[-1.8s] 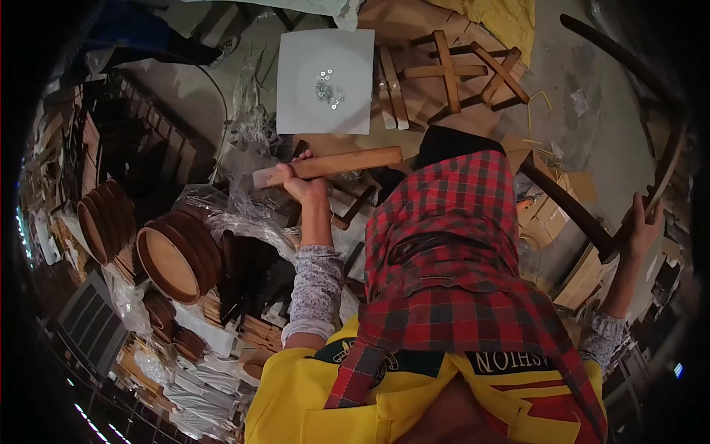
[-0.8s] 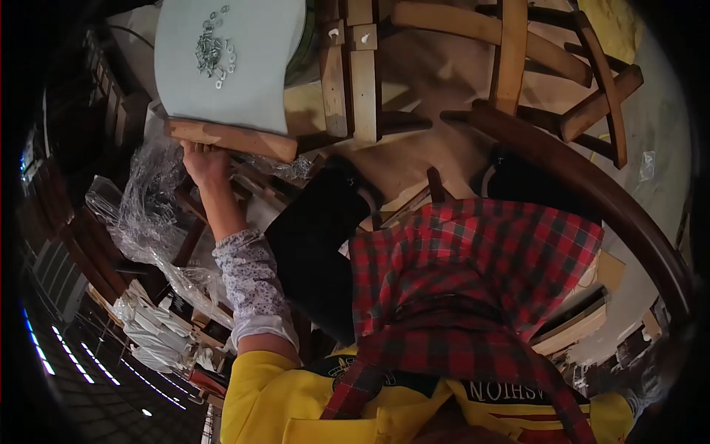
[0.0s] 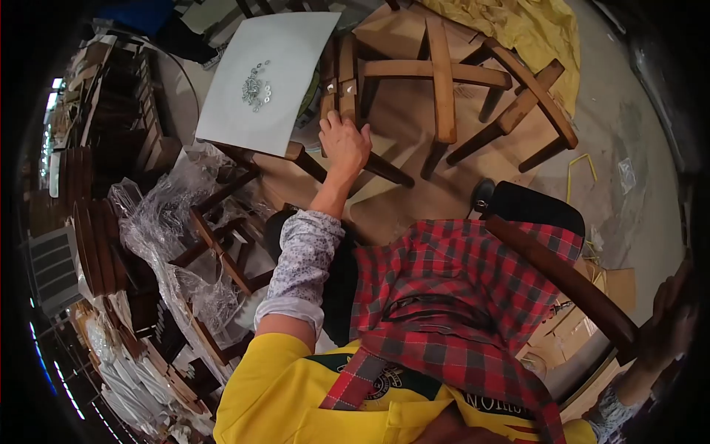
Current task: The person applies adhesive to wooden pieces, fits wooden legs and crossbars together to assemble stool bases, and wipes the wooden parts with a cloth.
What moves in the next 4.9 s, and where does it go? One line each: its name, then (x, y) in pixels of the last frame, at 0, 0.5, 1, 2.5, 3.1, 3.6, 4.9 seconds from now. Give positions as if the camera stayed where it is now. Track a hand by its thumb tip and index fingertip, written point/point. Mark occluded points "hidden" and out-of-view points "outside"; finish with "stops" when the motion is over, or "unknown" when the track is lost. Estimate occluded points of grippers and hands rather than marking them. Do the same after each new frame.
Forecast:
dark wooden U-shaped leg frame: (668, 300) (673, 332) (655, 358) (437, 159) (408, 161) (410, 164) (404, 164)
notched wooden leg frame with glue: (348, 89) (350, 83) (320, 190) (420, 172) (421, 157) (421, 167) (413, 168)
assembled cross-shaped wooden stool base: (442, 71) (442, 71) (442, 71) (442, 71) (442, 71) (442, 71) (456, 43)
left hand: (367, 129)/(348, 119) (371, 113)/(363, 115) (362, 266)/(336, 248) (423, 216)/(407, 199) (424, 214)/(403, 192) (421, 171)/(417, 176) (408, 155)/(409, 171)
right hand: (667, 305)/(680, 263) (645, 371)/(664, 329) (637, 369)/(667, 325) (486, 209)/(488, 169) (439, 186)/(434, 157) (436, 172)/(435, 137) (457, 52)/(450, 61)

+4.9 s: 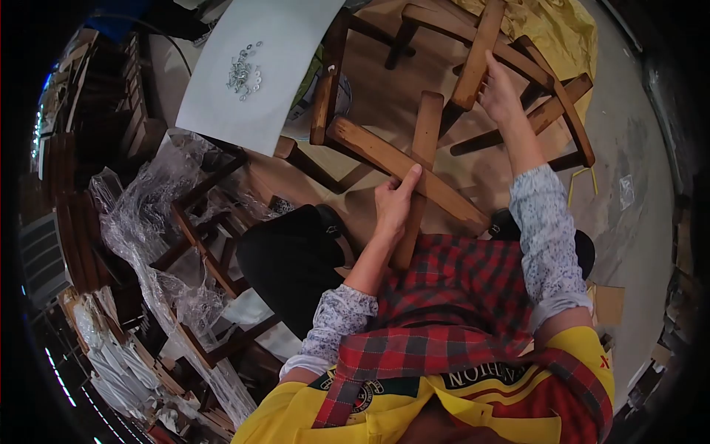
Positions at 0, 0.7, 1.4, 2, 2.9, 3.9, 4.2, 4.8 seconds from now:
dark wooden U-shaped leg frame: (410, 174) (429, 174) (491, 243) (510, 231) (486, 186) (489, 189) (491, 193) (507, 181)
notched wooden leg frame with glue: (419, 178) (437, 192) (471, 304) (507, 245) (489, 197) (490, 195) (491, 197) (508, 187)
left hand: (417, 166)/(415, 181) (430, 173)/(430, 178) (461, 296)/(469, 267) (493, 243)/(501, 227) (475, 198)/(482, 184) (476, 196)/(480, 186) (489, 188)/(484, 180) (510, 178)/(504, 172)
right hand: (483, 52)/(472, 59) (452, 204)/(461, 182) (514, 288)/(519, 261) (518, 267)/(517, 256) (497, 214)/(501, 205) (496, 215)/(500, 202) (497, 200)/(492, 194) (511, 185)/(508, 177)

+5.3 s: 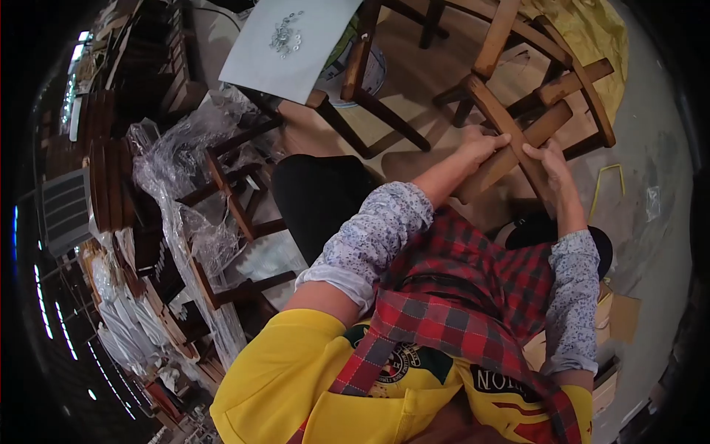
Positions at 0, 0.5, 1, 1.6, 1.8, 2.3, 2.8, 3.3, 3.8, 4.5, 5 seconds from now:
dark wooden U-shaped leg frame: (514, 139) (520, 147) (520, 147) (521, 167) (526, 184) (631, 424) hidden hidden hidden hidden (658, 178)
notched wooden leg frame with glue: (517, 148) (514, 155) (514, 155) (516, 169) (520, 185) (642, 403) hidden hidden hidden hidden (649, 181)
left hand: (509, 136)/(502, 138) (381, 149)/(381, 143) (378, 133)/(378, 128) (405, 148)/(404, 144) (395, 149)/(393, 141) (473, 297)/(482, 274) (474, 364)/(495, 351) outside/(581, 403) (464, 202)/(471, 182) (412, 204)/(414, 189) (357, 143)/(349, 136)
right hand: (524, 142)/(525, 130) (554, 157)/(580, 148) (563, 181)/(566, 176) (518, 157)/(518, 155) (527, 173)/(527, 168) unknown

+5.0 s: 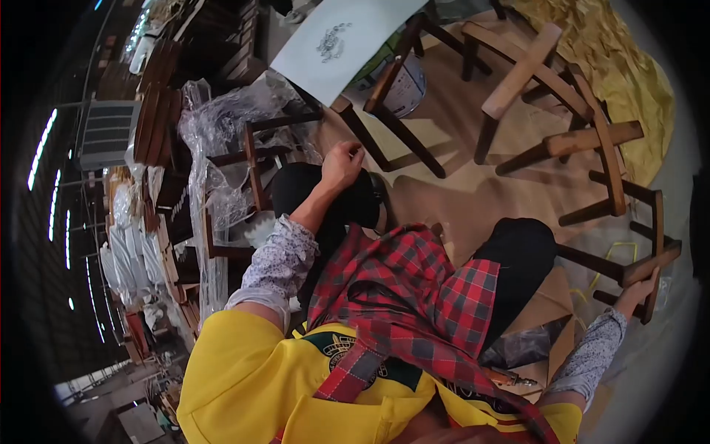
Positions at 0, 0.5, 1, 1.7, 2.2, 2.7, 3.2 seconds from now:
dark wooden U-shaped leg frame: (657, 258) (627, 269) stops
wooden U-shaped leg frame with pale tip: (316, 98) (315, 96) (270, 143) (609, 332) (615, 339) (561, 214) (384, 175)
notched wooden leg frame with glue: (395, 62) (395, 62) (395, 62) (395, 62) (421, 62) (371, 128) (408, 174)
left hand: (361, 151)/(358, 144) (336, 102)/(337, 97) (317, 167)/(313, 159) (360, 114)/(355, 109) (418, 103)/(410, 100) (377, 185)/(367, 173) (398, 230)/(389, 211)
right hand: (654, 268)/(655, 262) (634, 298)/(628, 298) (444, 213)/(458, 180) (552, 323)/(590, 293) (563, 351)/(603, 316) (522, 303)/(569, 259) (424, 197)/(421, 166)

